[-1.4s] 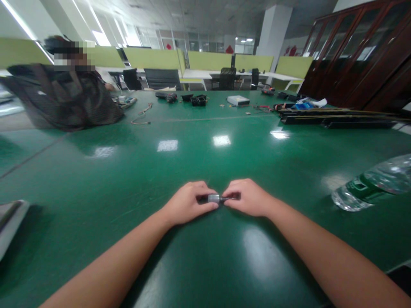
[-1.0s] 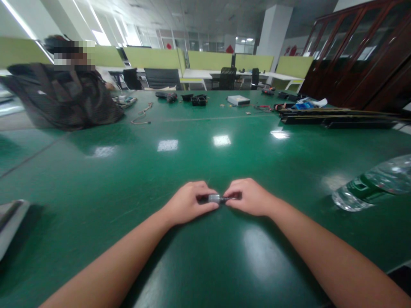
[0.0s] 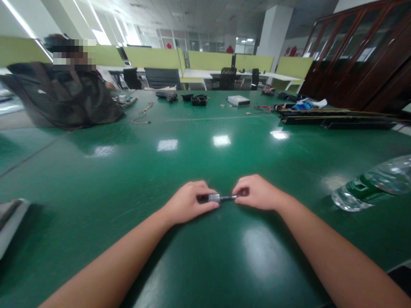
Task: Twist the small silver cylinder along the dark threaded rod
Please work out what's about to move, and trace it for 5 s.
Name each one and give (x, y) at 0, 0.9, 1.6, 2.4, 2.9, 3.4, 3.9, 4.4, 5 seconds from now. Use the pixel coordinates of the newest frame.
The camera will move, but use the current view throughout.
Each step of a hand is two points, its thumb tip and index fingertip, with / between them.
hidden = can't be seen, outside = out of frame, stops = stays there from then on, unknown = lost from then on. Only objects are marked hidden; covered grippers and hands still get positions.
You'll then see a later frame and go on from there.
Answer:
small dark translucent cap: (242, 194) (229, 197) (228, 198) (231, 199) (238, 197) (247, 195) (227, 200) stops
right hand: (237, 201)/(233, 198) (223, 203)/(220, 200) (223, 204)/(220, 202) (226, 204)/(223, 202) (234, 204)/(230, 202) (245, 203)/(242, 200) (221, 207)/(218, 204) stops

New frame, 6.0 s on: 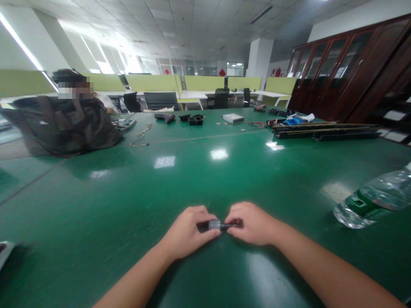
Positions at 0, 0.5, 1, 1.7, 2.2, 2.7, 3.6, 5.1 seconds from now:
small dark translucent cap: (234, 224) (234, 223) (235, 223) (239, 221) (244, 219) (248, 218) (233, 223) (234, 222)
right hand: (229, 231)/(226, 230) (232, 230)/(228, 228) (231, 232)/(228, 229) (233, 229)/(232, 226) (240, 227)/(238, 225) (247, 227)/(244, 224) (230, 230)/(225, 225) (230, 231)/(226, 226)

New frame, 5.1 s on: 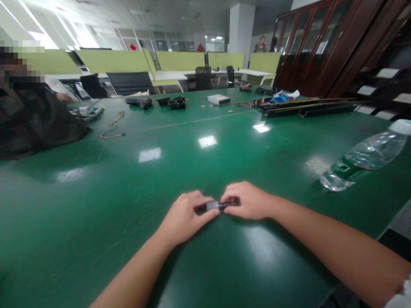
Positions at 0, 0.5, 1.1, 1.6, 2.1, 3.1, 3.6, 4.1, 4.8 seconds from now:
small dark translucent cap: (230, 203) (232, 202) (237, 200) (244, 196) (231, 201) (230, 202) (232, 203) (233, 202) (244, 196)
right hand: (226, 211)/(222, 207) (228, 210)/(225, 206) (232, 209)/(230, 205) (241, 205)/(238, 201) (227, 210)/(225, 206) (227, 210)/(222, 207) (228, 210)/(224, 207) (229, 210)/(225, 207) (242, 204)/(239, 202)

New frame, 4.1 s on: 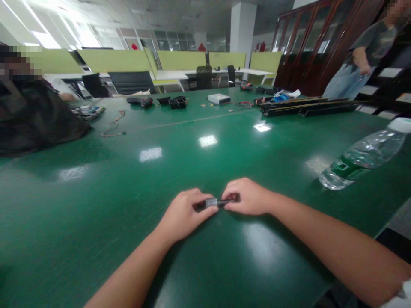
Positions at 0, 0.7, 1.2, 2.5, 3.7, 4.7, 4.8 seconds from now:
small dark translucent cap: (231, 199) (243, 194) (233, 198) (228, 201) (235, 199) (241, 195) (239, 196)
right hand: (227, 208)/(224, 205) (241, 202)/(238, 199) (228, 208)/(225, 203) (226, 208)/(220, 204) (231, 207)/(228, 205) (238, 204)/(235, 201) (233, 205)/(230, 202)

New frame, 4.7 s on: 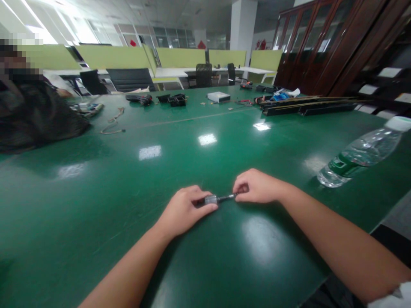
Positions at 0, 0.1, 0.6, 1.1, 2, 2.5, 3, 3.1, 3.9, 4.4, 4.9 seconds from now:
small dark translucent cap: (241, 192) (239, 192) (228, 197) (228, 197) (229, 197) (231, 196) (235, 195) (236, 195) (243, 192) (228, 197) (228, 196)
right hand: (237, 200)/(235, 198) (233, 201)/(231, 198) (223, 205)/(221, 201) (223, 204)/(220, 200) (225, 204)/(222, 201) (226, 204)/(223, 201) (230, 203)/(226, 201) (231, 203)/(227, 200) (241, 200)/(238, 198) (226, 204)/(220, 199) (226, 204)/(221, 200)

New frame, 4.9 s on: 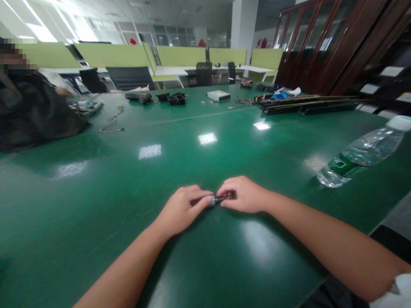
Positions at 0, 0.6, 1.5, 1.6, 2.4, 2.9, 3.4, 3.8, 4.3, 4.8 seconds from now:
small dark translucent cap: (225, 197) (226, 197) (233, 196) (235, 196) (237, 196) (225, 197) (224, 198) (225, 199) (227, 198) (233, 197)
left hand: (212, 199)/(216, 199) (213, 199)/(217, 200) (213, 200)/(216, 199) (213, 201)/(216, 200) (213, 200)/(216, 200) (215, 208)/(214, 202) stops
right hand: (223, 205)/(218, 200) (222, 205)/(218, 202) (229, 203)/(226, 202) (231, 203)/(228, 202) (232, 204)/(229, 202) (223, 204)/(217, 200) (220, 205)/(215, 202) (222, 205)/(217, 203) (223, 206)/(219, 203) (228, 205)/(226, 202)

